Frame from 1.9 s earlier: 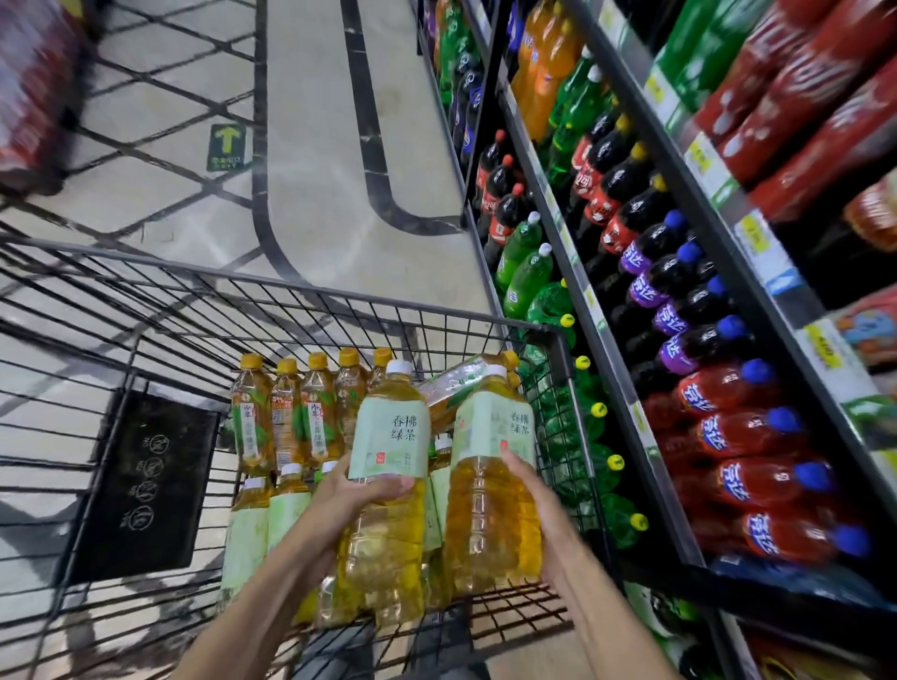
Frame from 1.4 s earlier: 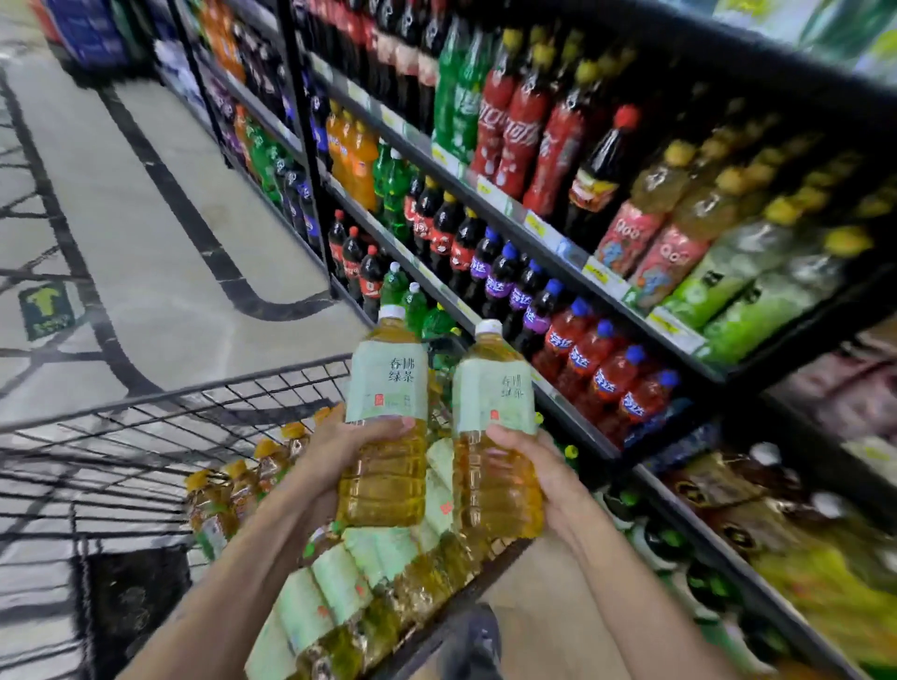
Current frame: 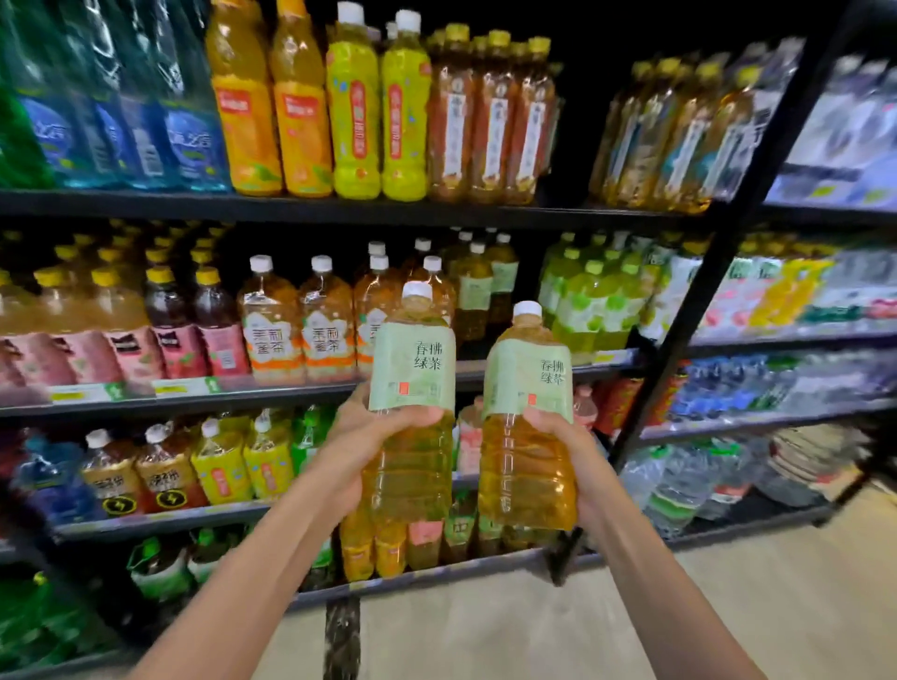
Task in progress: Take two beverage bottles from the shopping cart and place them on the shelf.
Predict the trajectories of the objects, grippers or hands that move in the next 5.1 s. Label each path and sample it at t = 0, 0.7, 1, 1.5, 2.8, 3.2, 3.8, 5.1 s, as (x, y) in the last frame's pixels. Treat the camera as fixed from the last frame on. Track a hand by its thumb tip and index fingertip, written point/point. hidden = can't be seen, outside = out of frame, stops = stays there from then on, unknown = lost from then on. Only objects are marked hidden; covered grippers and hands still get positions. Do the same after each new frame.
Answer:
large white-capped green tea bottle with pale green label: (412, 404) (528, 325) (523, 306) (511, 301) (512, 291) stops
large white-capped green tea bottle with pale green label: (527, 418) (603, 336) (603, 334) (601, 332) (605, 322) (608, 318) (599, 317) (491, 294)
large white-capped green tea bottle with pale green label: (474, 292) (474, 292) (474, 292) (474, 292) (469, 291) (464, 290) (459, 276) (459, 276)
left hand: (441, 424)/(417, 381) (556, 337)/(520, 313) (549, 321)/(521, 296) (530, 315)/(502, 291) (518, 320)/(498, 310) (511, 314)/(492, 304) (496, 324)/(492, 310) (467, 400)/(478, 360)
right hand: (517, 424)/(510, 407) (602, 340)/(578, 326) (607, 341)/(573, 328) (609, 337)/(572, 324) (618, 329)/(578, 318) (622, 325)/(581, 315) (607, 321)/(569, 316) (483, 317)/(487, 290)

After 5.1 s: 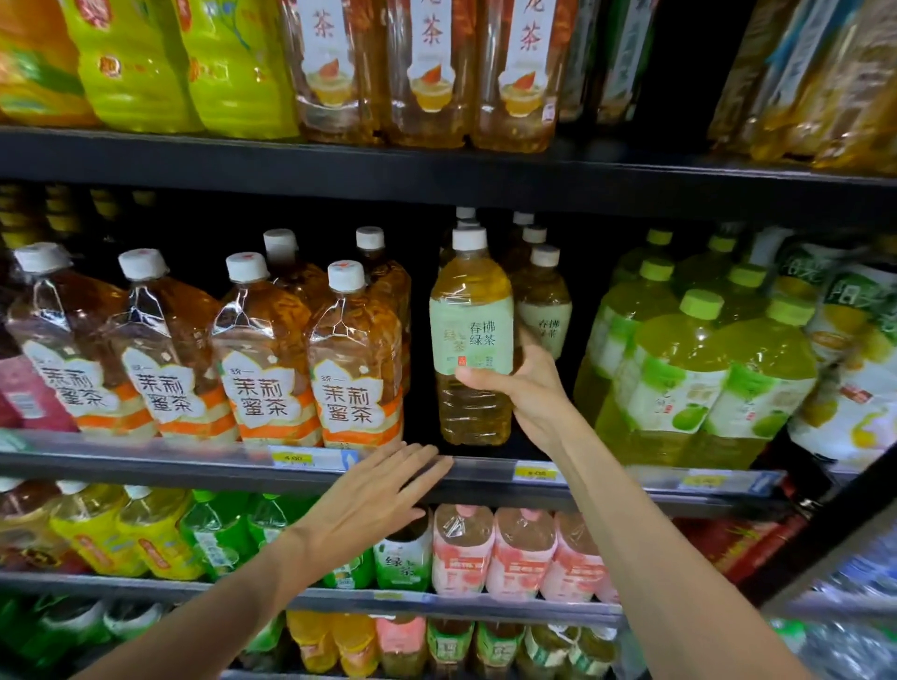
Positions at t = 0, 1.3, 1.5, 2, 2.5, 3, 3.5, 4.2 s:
left hand: (421, 519)/(444, 455) (424, 530)/(440, 455) (421, 536)/(438, 457) (201, 505)/(185, 446) unknown
right hand: (452, 382)/(479, 327) (457, 403)/(479, 365) (457, 403)/(483, 366) (347, 465)/(340, 417) unknown

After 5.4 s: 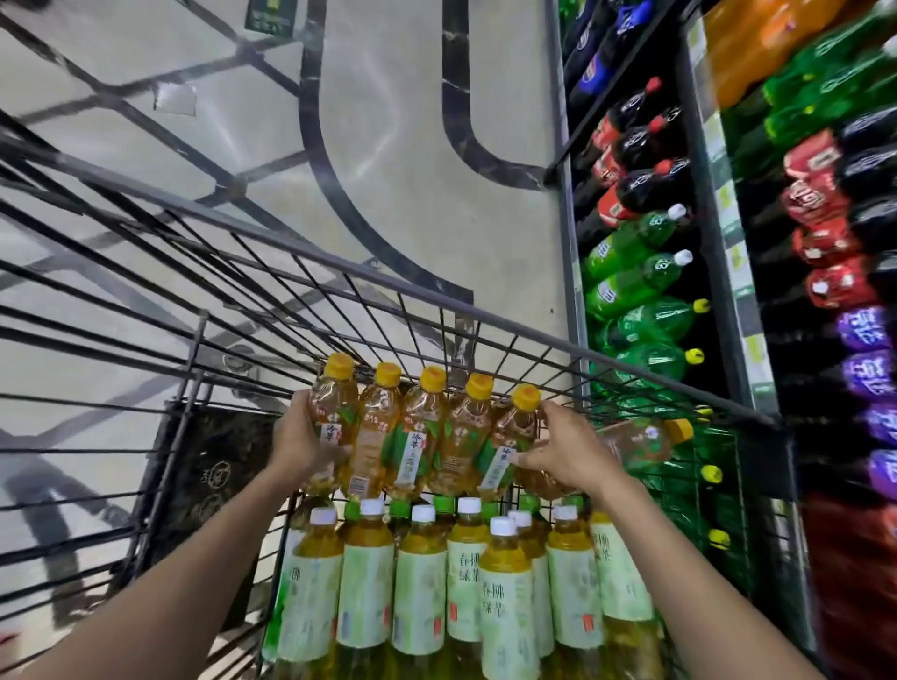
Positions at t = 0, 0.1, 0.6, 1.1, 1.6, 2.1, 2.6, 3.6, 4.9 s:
yellow-capped tea bottle with green and white label: (331, 421) (329, 431) (368, 426) (449, 561) outside outside hidden hidden hidden
yellow-capped tea bottle with green and white label: (507, 443) (507, 443) (505, 444) (614, 515) (655, 650) outside hidden hidden hidden
left hand: (348, 451)/(325, 400) (352, 458)/(328, 406) (400, 450)/(372, 414) (518, 606)/(455, 499) outside/(521, 638) outside/(527, 652) unknown
right hand: (503, 461)/(524, 411) (499, 466)/(520, 419) (495, 461)/(518, 417) (643, 549)/(611, 463) (718, 568)/(623, 546) outside/(636, 642) unknown

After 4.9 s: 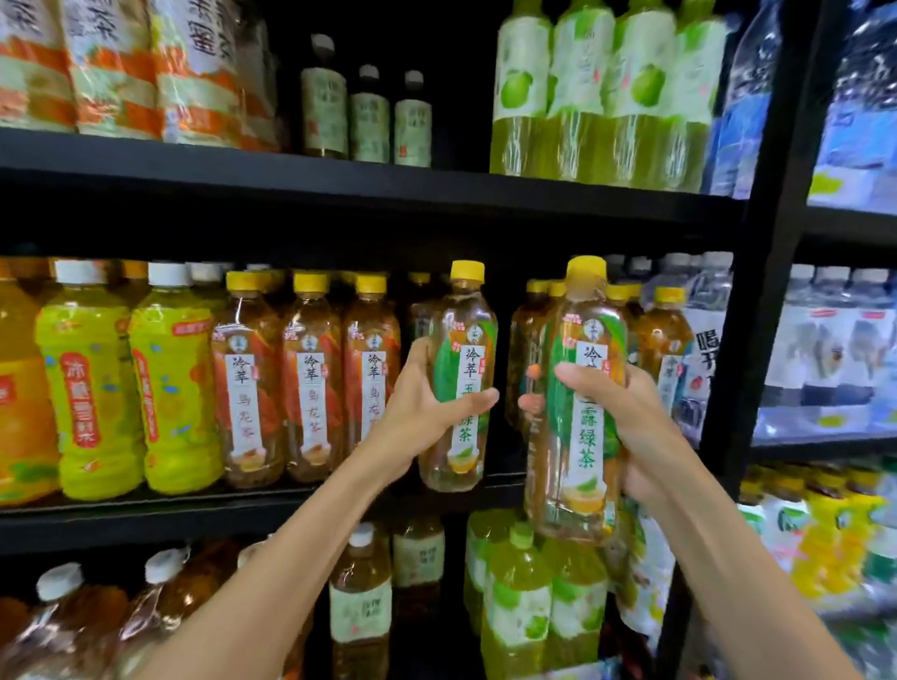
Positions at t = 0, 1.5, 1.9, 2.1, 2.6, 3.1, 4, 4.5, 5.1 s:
yellow-capped tea bottle with green and white label: (458, 379) (429, 338) stops
yellow-capped tea bottle with green and white label: (582, 400) (605, 386) (605, 387) (605, 390) (582, 385) (474, 355) (466, 359) (470, 348) (463, 339)
left hand: (495, 396)/(458, 344) (445, 377)/(416, 348) (442, 372)/(410, 353) (441, 374)/(415, 351) (462, 402)/(448, 368) (443, 519)/(453, 473) (413, 546)/(453, 477) (439, 519)/(458, 475) (438, 514)/(458, 470)
right hand: (556, 374)/(545, 355) (623, 366)/(565, 349) (618, 366)/(568, 349) (616, 370)/(564, 351) (582, 371)/(548, 348) (452, 351)/(473, 326) (441, 411)/(494, 364) (465, 383)/(489, 357) (456, 378)/(483, 353)

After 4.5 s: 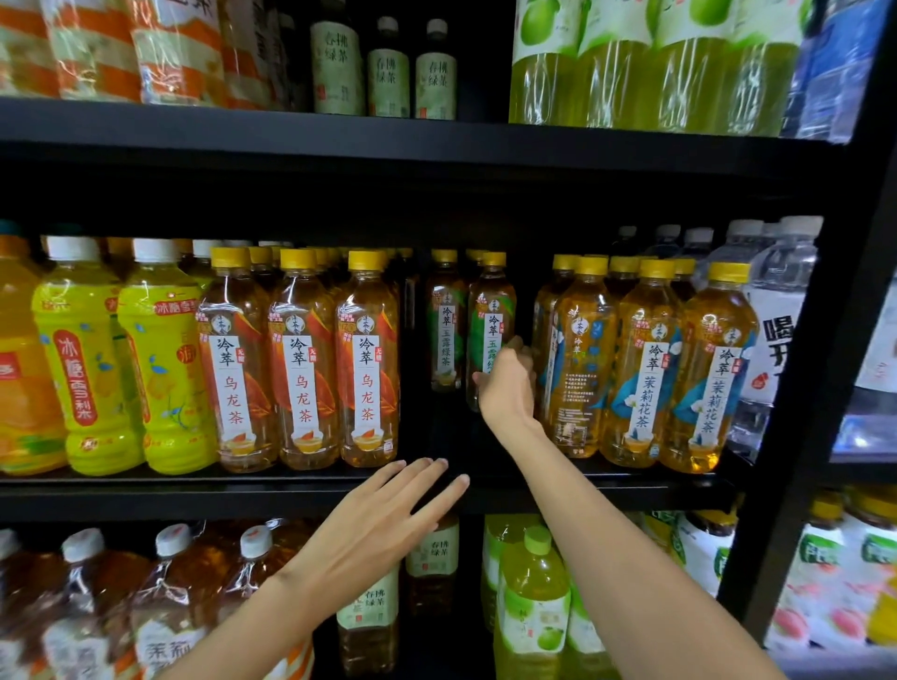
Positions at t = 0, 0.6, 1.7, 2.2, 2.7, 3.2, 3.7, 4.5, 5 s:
left hand: (436, 519)/(460, 472) (435, 514)/(460, 467) (397, 513)/(394, 455) outside unknown
right hand: (481, 370)/(510, 342) (475, 363)/(506, 336) (440, 371)/(444, 341) outside unknown

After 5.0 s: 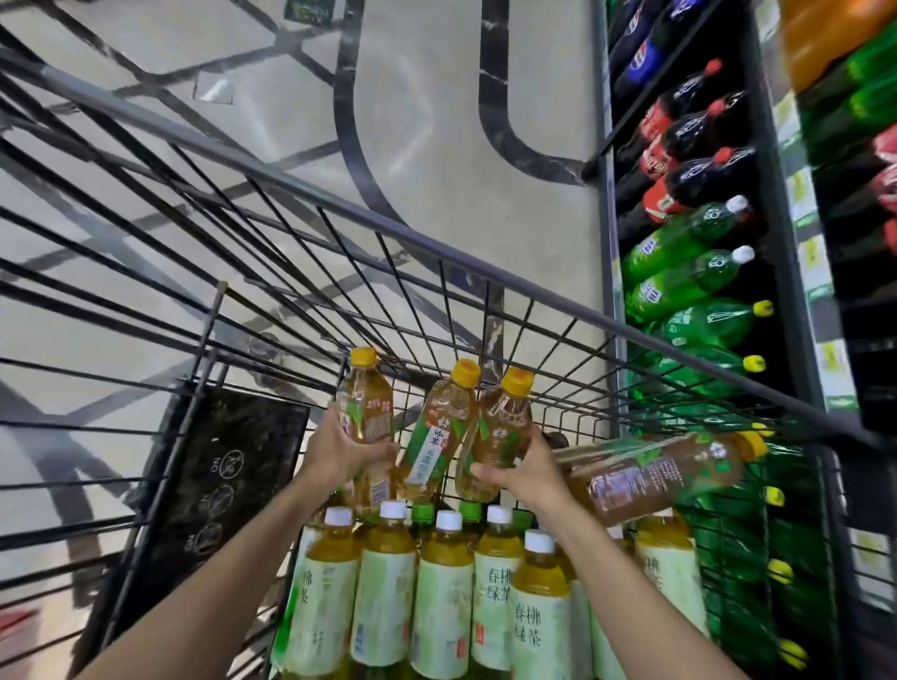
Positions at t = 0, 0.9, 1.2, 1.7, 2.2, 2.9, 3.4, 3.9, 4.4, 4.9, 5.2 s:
yellow-capped tea bottle with green and white label: (366, 432) (375, 429) (366, 423) (365, 477) outside hidden hidden hidden hidden hidden hidden
yellow-capped tea bottle with green and white label: (495, 435) (497, 435) (496, 438) (521, 519) outside hidden hidden hidden hidden hidden hidden
left hand: (402, 452)/(369, 411) (406, 464)/(388, 434) (389, 453)/(366, 419) (387, 481)/(397, 463) outside/(567, 661) unknown
right hand: (467, 474)/(503, 425) (459, 448)/(512, 425) (468, 464)/(496, 440) (535, 540)/(495, 486) outside unknown

